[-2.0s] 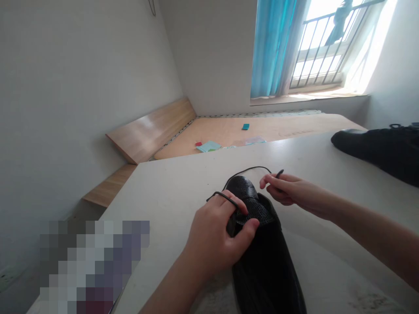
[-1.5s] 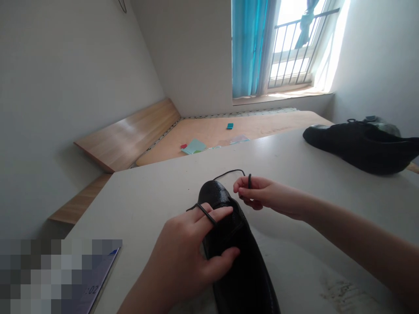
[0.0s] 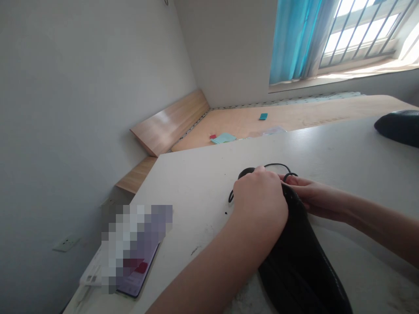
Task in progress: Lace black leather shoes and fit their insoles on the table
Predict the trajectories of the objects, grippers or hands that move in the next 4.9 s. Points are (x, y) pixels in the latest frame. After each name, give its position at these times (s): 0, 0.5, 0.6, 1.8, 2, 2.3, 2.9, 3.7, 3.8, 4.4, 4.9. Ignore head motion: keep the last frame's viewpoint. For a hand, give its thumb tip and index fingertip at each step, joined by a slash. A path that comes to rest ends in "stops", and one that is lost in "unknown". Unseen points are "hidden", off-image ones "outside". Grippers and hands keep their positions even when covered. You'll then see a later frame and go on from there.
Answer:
black shoelace: (275, 166) (274, 164) (284, 166) (235, 175) (238, 180) (239, 181) (243, 185) (245, 184) (241, 185) (244, 174) (248, 175)
left hand: (279, 189)/(280, 192) (255, 135)/(253, 149) (267, 140)/(264, 156) (227, 161)/(223, 174) (244, 178)/(240, 193) (244, 180)/(237, 192) (243, 197)/(235, 207) (244, 204)/(235, 209) (236, 207)/(232, 211) (228, 180)/(231, 154) (205, 149)/(221, 134)
right hand: (275, 185)/(273, 190) (296, 155)/(283, 160) (291, 167)/(276, 168) (240, 179)/(254, 185) (240, 181)/(253, 189) (241, 173)/(253, 191) (253, 195)/(252, 196) (251, 185)/(252, 189) (251, 173)/(254, 179) (251, 156)/(253, 169) (254, 150)/(259, 161)

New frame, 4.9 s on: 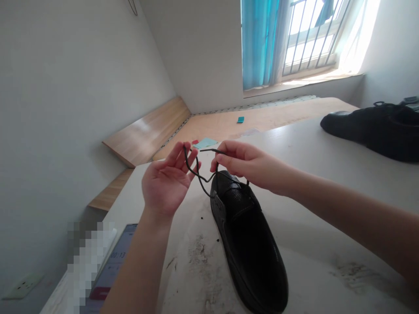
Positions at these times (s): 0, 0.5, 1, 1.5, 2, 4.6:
black shoelace: (211, 180) (226, 184) (227, 185) (215, 185) (216, 186) hidden
left hand: (170, 159)/(183, 143) (206, 164)/(222, 164) (218, 172)/(218, 168) (209, 165)/(213, 165) (214, 169)/(218, 172) (251, 198)/(257, 190)
right hand: (213, 156)/(218, 166) (210, 163)/(217, 174) (211, 167)/(223, 181) (213, 171)/(219, 187) (217, 180)/(228, 195) unknown

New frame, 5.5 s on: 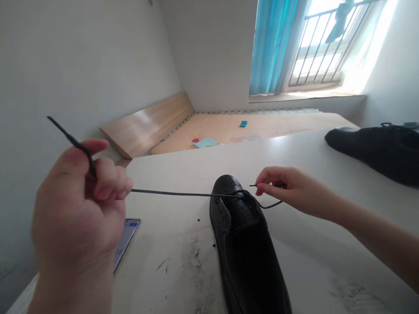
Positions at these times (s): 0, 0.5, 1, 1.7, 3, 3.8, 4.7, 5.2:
black shoelace: (223, 195) (232, 194) (229, 195) (229, 195) (233, 194) (247, 196) (233, 192) (201, 172)
left hand: (92, 151)/(113, 152) (210, 210)/(193, 227) (211, 210)/(209, 225) (225, 208)/(215, 221) (211, 209)/(218, 210) (211, 163)/(207, 156) (226, 191)/(219, 198) (235, 188)/(243, 197)
right hand: (257, 187)/(260, 192) (253, 204)/(261, 212) (253, 203)/(242, 199) (253, 203)/(243, 197) (253, 201)/(255, 207) (291, 150)/(290, 175) (202, 148)/(196, 151) (199, 149)/(188, 157)

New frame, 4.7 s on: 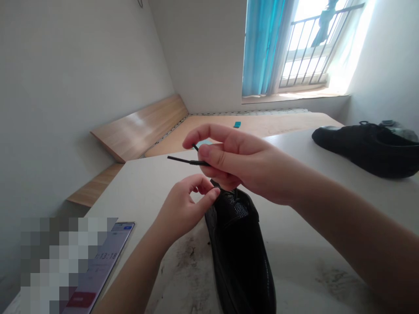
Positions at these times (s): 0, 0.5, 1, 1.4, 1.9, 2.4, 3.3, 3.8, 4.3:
black shoelace: (224, 189) (192, 171) (190, 170) (205, 165) (253, 182) (242, 176) (216, 195) (228, 194) (226, 193)
left hand: (218, 190)/(212, 197) (227, 186)/(235, 195) (227, 188)/(238, 201) (230, 192)/(238, 190) (248, 221)/(240, 188) (216, 188)/(217, 205) (128, 152)/(139, 164) (207, 211)/(203, 227) (209, 208)/(207, 223)
right hand: (192, 148)/(186, 151) (186, 149)/(176, 157) (185, 154)/(173, 157) (198, 145)/(190, 165) unknown

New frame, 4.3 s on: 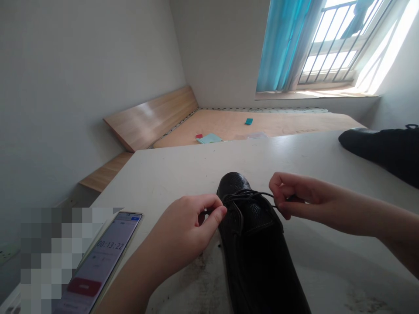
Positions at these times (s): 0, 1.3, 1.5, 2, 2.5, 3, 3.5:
black leather shoe: (258, 244) (260, 245) (261, 246) (263, 247) (260, 244) (272, 247) (272, 247)
black shoelace: (245, 194) (243, 194) (244, 195) (244, 196) (245, 195) (261, 193) (235, 190)
left hand: (224, 209)/(221, 225) (256, 227)/(230, 228) (254, 222)/(230, 229) (221, 214)/(219, 228) (220, 215)/(228, 215) (224, 199)/(233, 203) (218, 175)/(231, 179)
right hand: (274, 208)/(283, 207) (265, 208)/(255, 202) (275, 208)/(258, 200) (274, 211)/(270, 214) (271, 208)/(267, 212) (302, 187)/(299, 196) (236, 199)/(245, 211)

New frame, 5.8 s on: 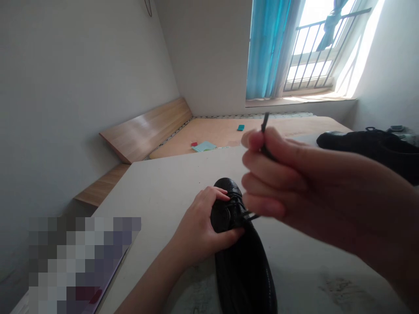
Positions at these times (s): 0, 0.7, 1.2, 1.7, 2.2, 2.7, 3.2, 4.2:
black shoelace: (242, 211) (242, 184) (242, 192) (220, 193) (224, 199) (219, 196) (223, 193) (234, 200)
left hand: (237, 230)/(228, 201) (228, 230)/(233, 195) (216, 189)/(224, 204) (226, 197)/(231, 210) (215, 191)/(223, 192) (214, 192)/(225, 196) (215, 196)/(226, 203) (222, 208)/(221, 212)
right hand: (247, 127)/(249, 153) (247, 128)/(246, 132) (245, 132)/(240, 139) (204, 171)/(198, 178) (226, 203)/(245, 208) (221, 198)/(230, 204) (223, 159)/(228, 172) unknown

